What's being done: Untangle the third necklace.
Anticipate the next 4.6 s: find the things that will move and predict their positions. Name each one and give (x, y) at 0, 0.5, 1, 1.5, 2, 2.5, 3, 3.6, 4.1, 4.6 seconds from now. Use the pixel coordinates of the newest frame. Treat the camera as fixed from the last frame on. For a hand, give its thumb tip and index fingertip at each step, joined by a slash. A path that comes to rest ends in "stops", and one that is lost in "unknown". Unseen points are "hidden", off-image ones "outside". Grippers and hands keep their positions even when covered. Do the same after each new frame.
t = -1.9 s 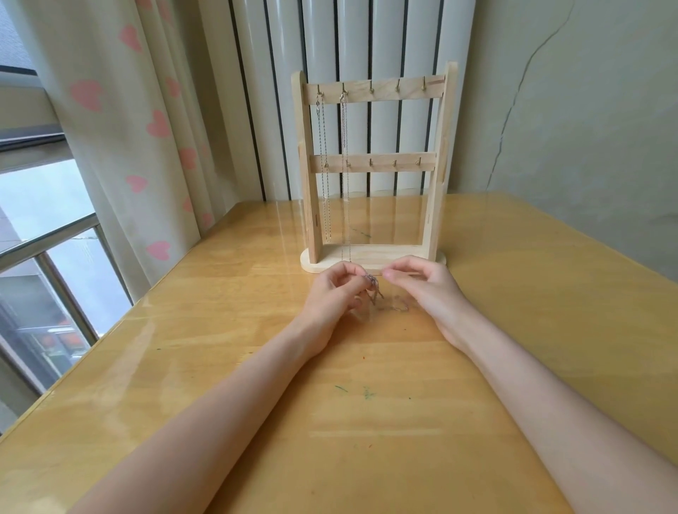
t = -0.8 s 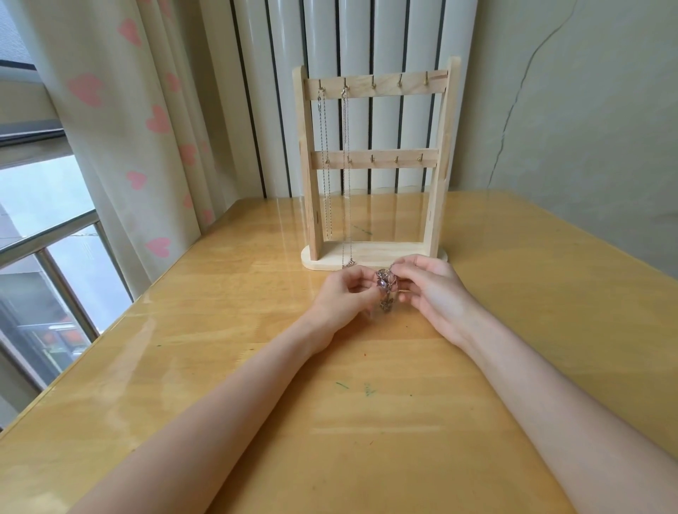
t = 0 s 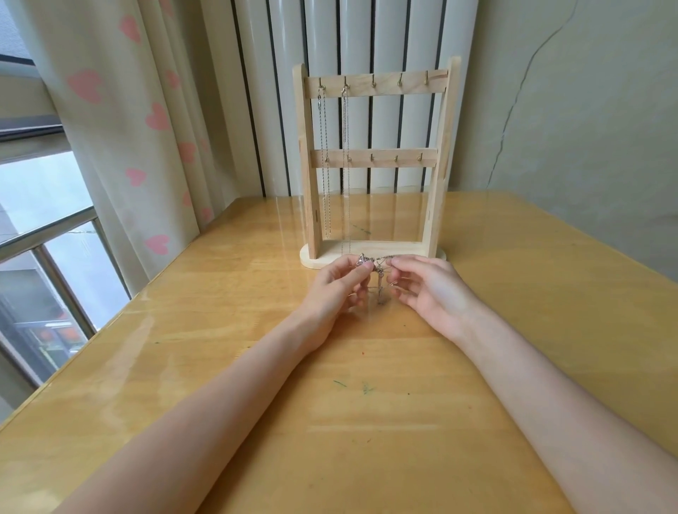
silver chain necklace with pendant: (377, 272) (376, 279) (368, 269) (362, 263) (358, 268) (364, 269) (393, 292) (365, 259) (369, 281) (373, 291)
left hand: (374, 263)/(369, 271) (370, 265)/(366, 269) (375, 268)/(369, 272) (349, 254)/(348, 262) (346, 253)/(345, 262) (351, 256)/(348, 268) (385, 280)/(392, 279) (359, 260)/(362, 265) (365, 266)/(368, 273) (369, 270)/(371, 280)
right hand: (388, 262)/(385, 262) (388, 273)/(393, 267) (374, 279)/(378, 280) (377, 280)/(374, 272) (373, 290)/(372, 283) (399, 255)/(402, 251) (385, 259)/(373, 248) (412, 256)/(410, 237) (380, 265)/(377, 270) (374, 277)/(373, 274)

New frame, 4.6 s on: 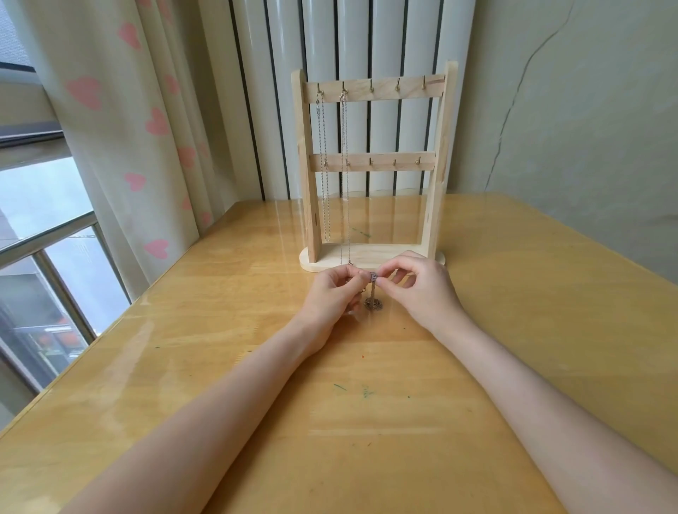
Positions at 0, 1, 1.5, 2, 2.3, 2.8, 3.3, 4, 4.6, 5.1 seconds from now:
silver chain necklace with pendant: (373, 294) (379, 299) (379, 304) (380, 304) (383, 309) (382, 308) (376, 303) (370, 298) (376, 302) (375, 293)
left hand: (369, 273)/(370, 283) (377, 281)/(378, 280) (373, 289)/(375, 290) (369, 289)/(371, 292) (374, 292)/(374, 297) (370, 297)/(372, 298) (371, 293)/(372, 292) (366, 282)/(365, 289) (368, 292)/(369, 292) (372, 285)/(375, 283)
right hand: (373, 280)/(372, 278) (380, 280)/(382, 283) (377, 294)/(381, 291) (376, 291)/(376, 290) (381, 292)/(382, 294) (376, 295)/(377, 291) (374, 286)/(372, 286) (382, 273)/(384, 271) (373, 288)/(375, 290) (371, 283)/(374, 280)

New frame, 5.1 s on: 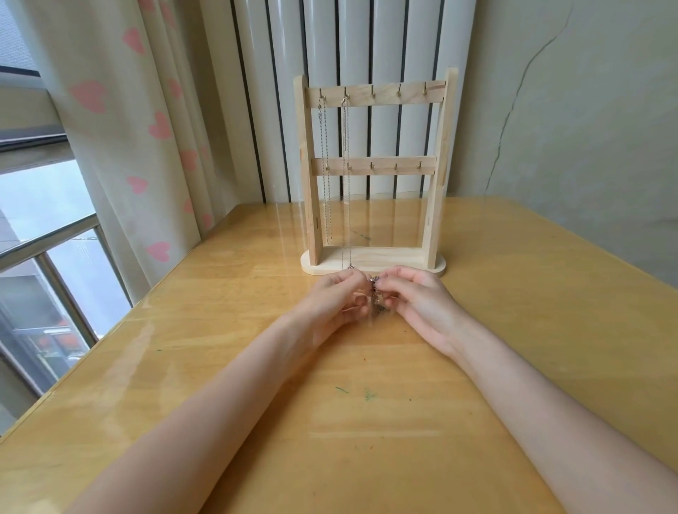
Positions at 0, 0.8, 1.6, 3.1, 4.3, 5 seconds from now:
silver chain necklace with pendant: (376, 297) (379, 300) (374, 309) (383, 302) (386, 300) (355, 277)
left hand: (373, 288)/(376, 287) (375, 284)/(375, 291) (362, 277)/(367, 278) (366, 273)/(363, 248) (387, 296)/(385, 279) (346, 268)/(346, 260)
right hand: (373, 286)/(375, 283) (379, 289)/(379, 290) (368, 295)/(366, 283) (370, 287)/(375, 286) (388, 271)/(385, 276) (404, 271)/(403, 274)

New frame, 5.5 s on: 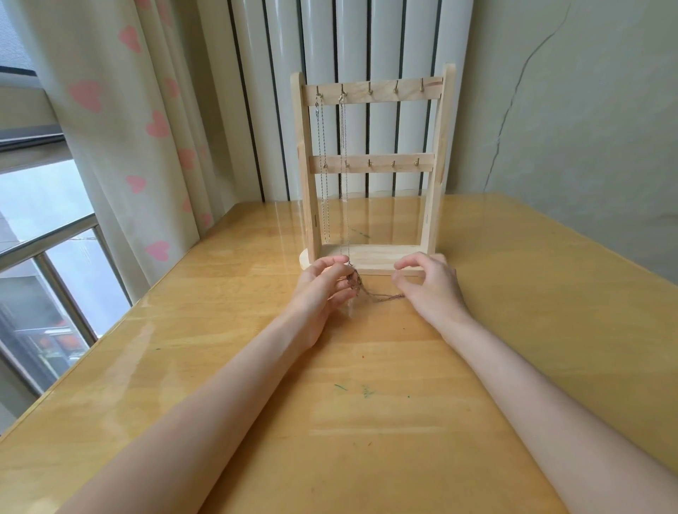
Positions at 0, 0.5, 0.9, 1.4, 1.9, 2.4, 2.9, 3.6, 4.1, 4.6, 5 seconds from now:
silver chain necklace with pendant: (361, 287) (372, 292) (377, 275) (370, 295) (367, 292) (363, 274) (361, 282) (379, 289) (373, 301) (376, 300) (375, 292)
left hand: (352, 267)/(349, 258) (367, 276)/(367, 263) (376, 283)/(377, 282) (369, 268)/(367, 290) (368, 269)/(371, 281) (356, 264)/(356, 277) (355, 274)/(356, 259) (366, 267)/(378, 276) (375, 272)/(375, 285) (376, 282)/(377, 289) (369, 268)/(375, 276)
right hand: (395, 274)/(393, 269) (373, 279)/(372, 282) (394, 257)/(391, 260) (370, 284)/(365, 280) (368, 285)/(366, 281) (390, 262)/(391, 263) (374, 284)/(368, 273) (378, 270)/(386, 269) (375, 279)/(371, 271) (387, 266)/(388, 268) (395, 257)/(394, 259)

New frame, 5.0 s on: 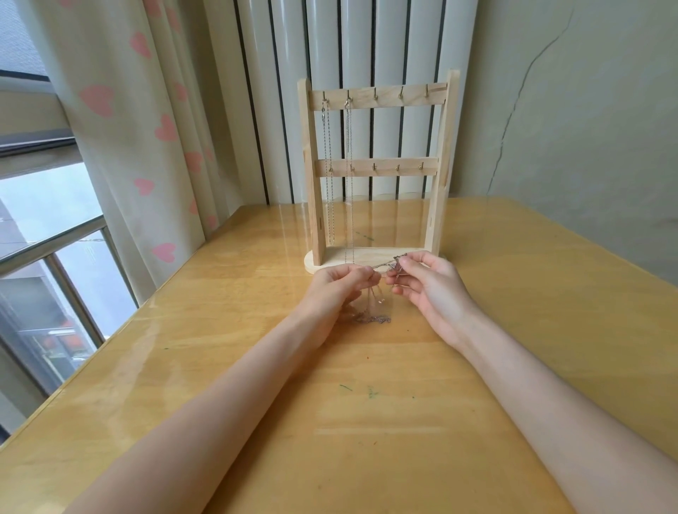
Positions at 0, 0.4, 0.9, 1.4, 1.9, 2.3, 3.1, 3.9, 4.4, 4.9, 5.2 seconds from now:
silver chain necklace with pendant: (379, 294) (387, 263) (376, 275) (369, 293) (400, 319) stops
left hand: (373, 270)/(380, 278) (351, 258)/(354, 260) (336, 238)/(350, 229) (362, 239)/(401, 257) (370, 280)/(377, 284) (363, 261)/(375, 254) (376, 268)/(376, 274) (371, 270)/(373, 281) (370, 269)/(368, 273) (365, 261)/(363, 268) (367, 262)/(364, 270)
right hand: (399, 259)/(399, 261) (422, 253)/(425, 255) (417, 268)/(412, 269) (395, 260)/(373, 255) (418, 261)/(413, 254) (365, 289)/(362, 287) (386, 271)/(383, 278) (388, 271)/(387, 277) (380, 279)/(377, 277) (371, 284)/(373, 280) (384, 267)/(377, 277)

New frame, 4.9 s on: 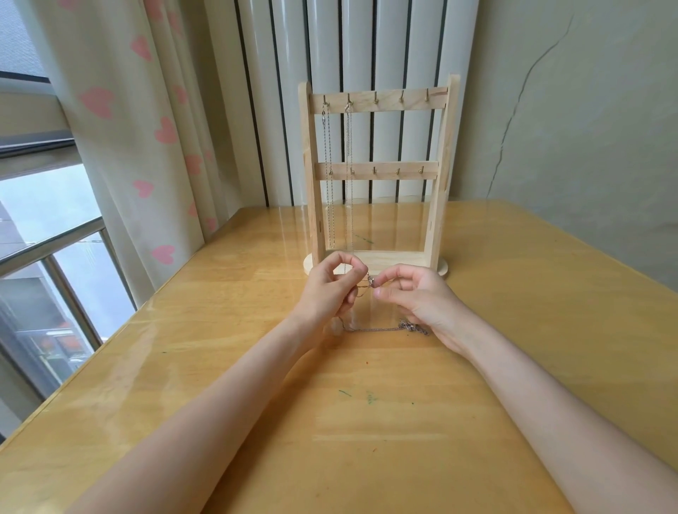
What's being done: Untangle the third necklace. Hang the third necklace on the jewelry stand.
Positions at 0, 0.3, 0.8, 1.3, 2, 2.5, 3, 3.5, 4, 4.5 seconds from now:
silver chain necklace with pendant: (402, 325) (402, 325) (402, 325) (400, 323) (402, 324) (357, 311) (364, 232) (379, 229) (399, 241) (383, 208)
left hand: (364, 265)/(363, 272) (367, 266)/(364, 274) (382, 278)/(385, 276) (365, 276)/(372, 265) (372, 256)/(386, 274) (385, 206)/(399, 222) (367, 252)/(381, 270) (373, 268)/(384, 287) (379, 301)/(401, 293) (352, 265)/(352, 259)
right hand: (371, 288)/(372, 284) (383, 272)/(376, 282) (385, 271)/(376, 278) (393, 268)/(382, 274) (387, 275)/(382, 266) (377, 225)/(371, 239) (418, 128)/(400, 141) (430, 109)/(417, 120) (438, 102)/(434, 112) (443, 74)/(430, 84)

